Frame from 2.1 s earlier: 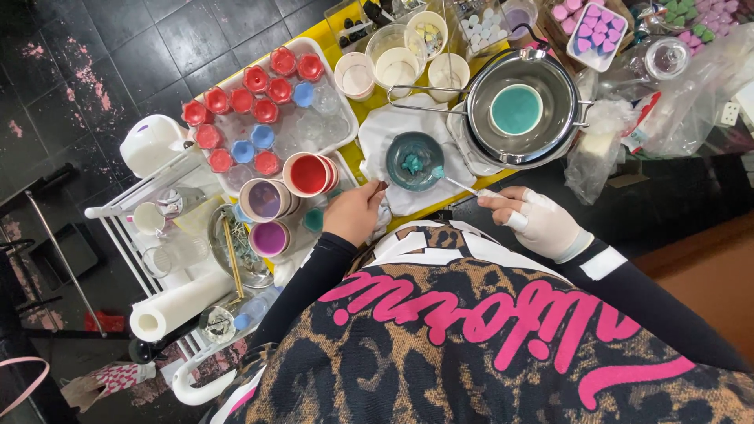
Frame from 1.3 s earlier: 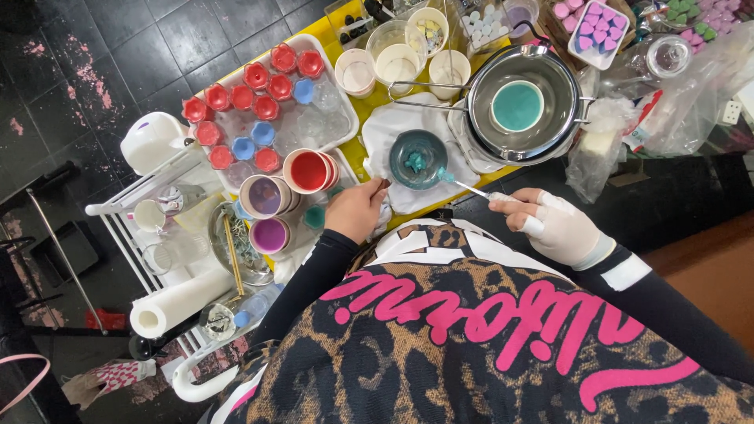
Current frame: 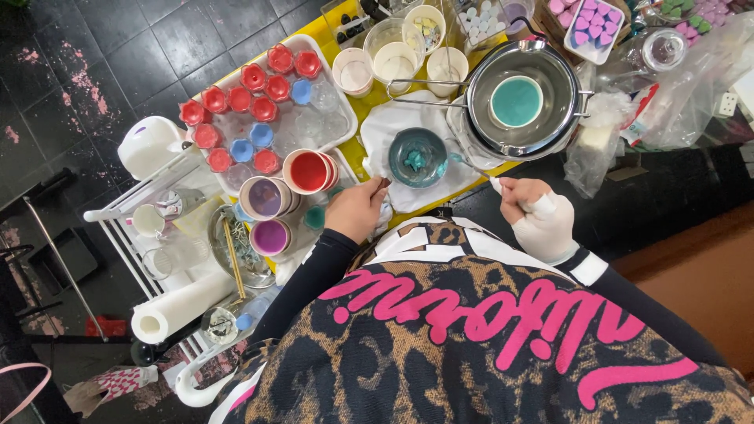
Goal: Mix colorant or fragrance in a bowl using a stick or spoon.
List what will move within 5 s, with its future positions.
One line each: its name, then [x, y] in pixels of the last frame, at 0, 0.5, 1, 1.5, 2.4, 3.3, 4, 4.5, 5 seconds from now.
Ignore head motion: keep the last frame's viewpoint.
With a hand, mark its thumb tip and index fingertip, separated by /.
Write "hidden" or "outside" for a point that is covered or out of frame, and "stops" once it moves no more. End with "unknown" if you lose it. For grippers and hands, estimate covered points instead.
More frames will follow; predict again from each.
white-handled metal spatula: [491, 180] [471, 177] [489, 181] [473, 171] [478, 170] [474, 172] [496, 181] [486, 175] [484, 176]
right hand: [503, 195]/[510, 197] [490, 193]/[494, 191] [509, 205]/[512, 204] [489, 195]/[489, 197] [504, 202]/[497, 201] [498, 187]/[509, 183] [524, 191]/[534, 187] [530, 166]/[523, 172] [519, 171]/[516, 175]

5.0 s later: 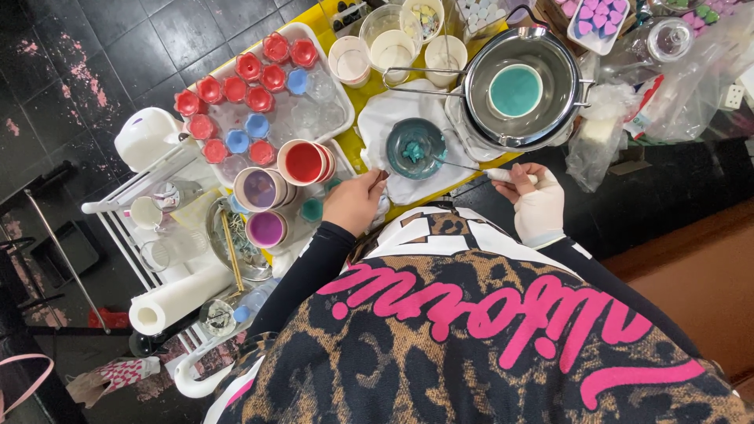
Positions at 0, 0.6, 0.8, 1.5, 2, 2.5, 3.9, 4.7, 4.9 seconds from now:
white-handled metal spatula: [485, 172] [490, 177] [497, 182] [483, 177] [500, 177] [479, 162] [463, 168] [453, 165] [455, 178]
right hand: [520, 166]/[518, 170] [519, 185]/[525, 182] [525, 188]/[532, 184] [506, 192]/[513, 187] [521, 198]/[546, 185] [493, 183]/[501, 179] [463, 188]/[462, 177] [459, 180]/[464, 169] [474, 205]/[467, 197]

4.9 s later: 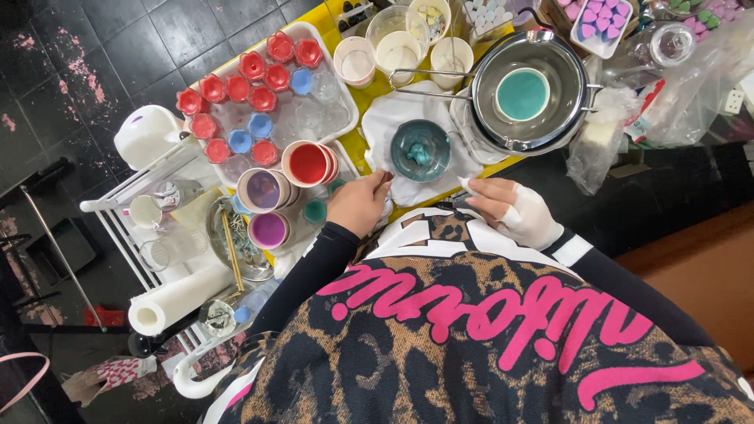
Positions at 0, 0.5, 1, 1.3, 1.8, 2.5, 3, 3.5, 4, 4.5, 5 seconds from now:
white-handled metal spatula: [461, 179] [471, 179] [467, 178] [469, 178] [468, 179] [467, 169] [467, 163] [465, 162] [460, 168] [460, 160] [458, 175]
right hand: [478, 207]/[472, 199] [488, 206]/[481, 197] [484, 203]/[473, 188] [490, 207]/[478, 194] [491, 211]/[474, 194] [484, 196]/[478, 187] [479, 192]/[468, 178] [475, 187]/[468, 176] [468, 198]/[454, 178] [469, 190]/[456, 172] [466, 188]/[460, 176]

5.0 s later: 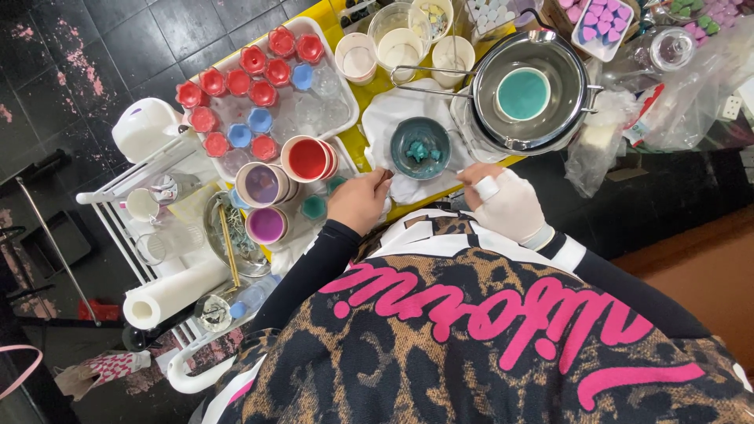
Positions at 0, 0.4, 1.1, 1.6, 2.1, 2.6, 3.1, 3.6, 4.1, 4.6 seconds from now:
white-handled metal spatula: [461, 173] [470, 170] [473, 176] [478, 177] [476, 178] [475, 184] [478, 171] [488, 178] [504, 185] [476, 172]
right hand: [468, 187]/[463, 175] [488, 195]/[489, 186] [484, 193]/[488, 176] [487, 195]/[490, 179] [487, 195]/[488, 182] [485, 202]/[483, 186] [497, 193]/[487, 180] [515, 198]/[501, 189] [537, 204]/[519, 192] [492, 186]/[492, 180]

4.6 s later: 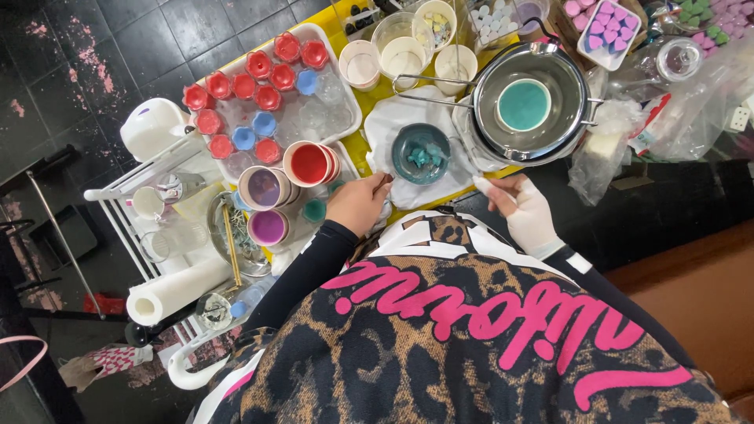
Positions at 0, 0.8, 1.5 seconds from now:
white-handled metal spatula: [475, 178] [498, 180] [488, 187]
right hand: [490, 192]/[491, 185] [516, 199]/[518, 198] [509, 198]/[509, 197]

